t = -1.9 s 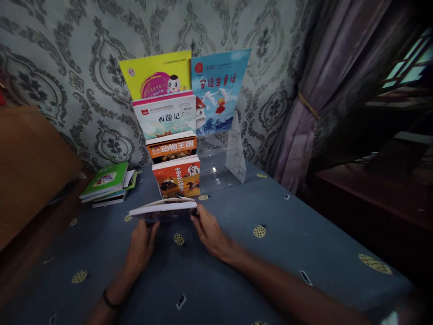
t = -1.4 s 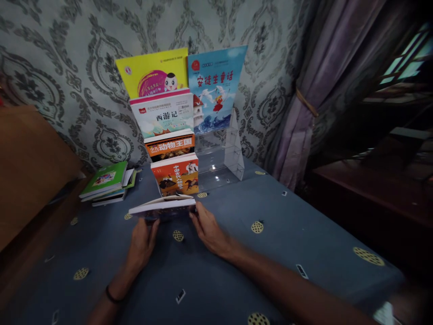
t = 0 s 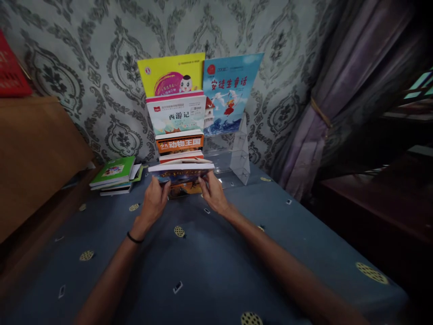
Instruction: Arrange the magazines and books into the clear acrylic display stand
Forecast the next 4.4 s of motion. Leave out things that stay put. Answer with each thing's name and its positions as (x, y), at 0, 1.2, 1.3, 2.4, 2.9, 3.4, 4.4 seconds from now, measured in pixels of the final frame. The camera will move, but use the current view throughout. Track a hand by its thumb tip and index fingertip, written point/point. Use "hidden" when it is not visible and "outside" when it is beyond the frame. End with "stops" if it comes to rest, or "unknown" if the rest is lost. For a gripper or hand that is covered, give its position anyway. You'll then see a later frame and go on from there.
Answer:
dark blue book with gold title: (181, 174) (189, 179) (189, 179) (197, 173) (191, 172) (185, 167) (182, 170)
left hand: (169, 182)/(165, 179) (171, 185)/(170, 181) (170, 184)/(170, 182) (177, 181)/(176, 181) (174, 180)/(173, 179) (171, 178)/(166, 181) (157, 162)/(161, 151)

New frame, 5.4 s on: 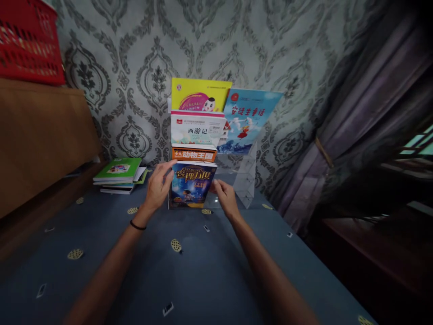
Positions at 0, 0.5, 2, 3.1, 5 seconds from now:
left hand: (172, 172)/(177, 162) (170, 171)/(170, 164) (171, 180)/(170, 180) (163, 184)/(170, 178) (167, 174)/(172, 171)
right hand: (214, 179)/(210, 190) (210, 178)/(212, 174) (203, 181)/(205, 171) (210, 166)/(209, 169) (176, 170)/(184, 173)

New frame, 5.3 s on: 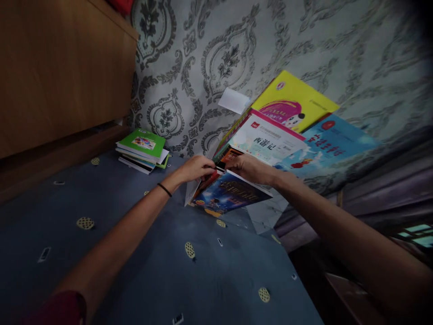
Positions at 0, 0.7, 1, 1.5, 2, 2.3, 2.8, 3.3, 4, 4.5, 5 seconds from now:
left hand: (213, 171)/(212, 176) (214, 170)/(214, 177) (215, 170)/(213, 177) (215, 170)/(211, 177) (216, 171)/(214, 175) (217, 171)/(214, 176) (226, 176)/(219, 176) (223, 178)/(219, 174) (220, 174)/(219, 173) (218, 169)/(217, 175) (217, 171)/(214, 176)

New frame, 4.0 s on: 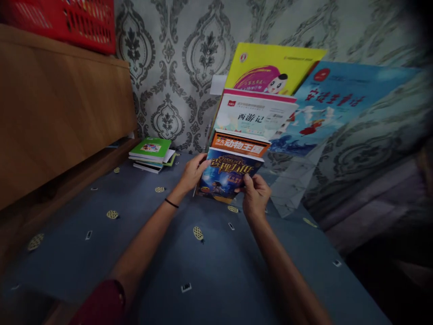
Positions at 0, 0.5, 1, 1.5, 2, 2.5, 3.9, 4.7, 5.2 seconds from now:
dark blue book with gold title: (229, 174) (228, 175) (226, 175) (253, 161) (310, 147) (358, 146) (261, 143) (257, 145) (255, 148)
red-orange book with animal illustrations: hidden hidden hidden (213, 187) (221, 183) (225, 184) stops
left hand: (210, 159)/(213, 159) (205, 154)/(211, 161) (207, 156)/(210, 162) (208, 159)/(210, 165) (215, 175)/(217, 170) (217, 173)/(219, 167) (221, 172)/(214, 168) stops
right hand: (245, 174)/(246, 186) (246, 174)/(245, 183) (243, 173)/(242, 181) (271, 164)/(268, 172) (350, 158)/(332, 180) (412, 162)/(372, 184) (289, 146)/(278, 149) (277, 155)/(271, 159) (274, 156)/(270, 163)

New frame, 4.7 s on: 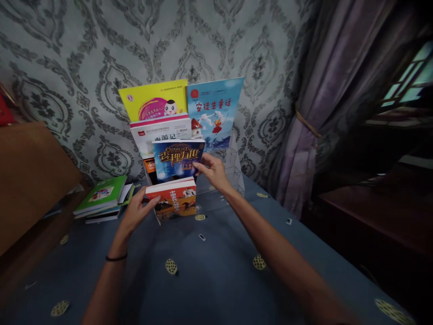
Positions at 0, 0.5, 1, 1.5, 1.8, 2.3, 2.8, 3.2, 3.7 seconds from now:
dark blue book with gold title: (178, 161) (178, 163) (178, 162) (182, 161) (184, 161) (260, 110) (230, 122) (236, 122) (224, 134)
orange and black animal kingdom book: (150, 169) (150, 169) (150, 169) (150, 169) (150, 169) (168, 170) (173, 169) (175, 170) (177, 169)
left hand: (160, 195)/(159, 193) (162, 196)/(161, 192) (161, 195)/(160, 189) (156, 194)/(159, 189) (139, 170)/(143, 163) (158, 170)/(152, 164) (166, 175)/(161, 168) (168, 177)/(164, 169) (164, 166)/(163, 161)
right hand: (193, 163)/(196, 166) (193, 164)/(197, 169) (194, 164)/(197, 170) (195, 160)/(198, 165) (199, 159)/(203, 165) (270, 127)/(267, 141) (248, 135)/(242, 144) (253, 135)/(245, 140) (248, 137)/(244, 139)

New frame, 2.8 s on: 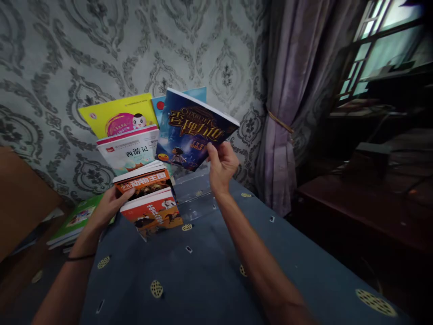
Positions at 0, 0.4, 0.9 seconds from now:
dark blue book with gold title: (193, 131) (200, 130) (190, 143)
left hand: (138, 189)/(137, 182) (141, 191)/(140, 183) (135, 181)/(137, 175)

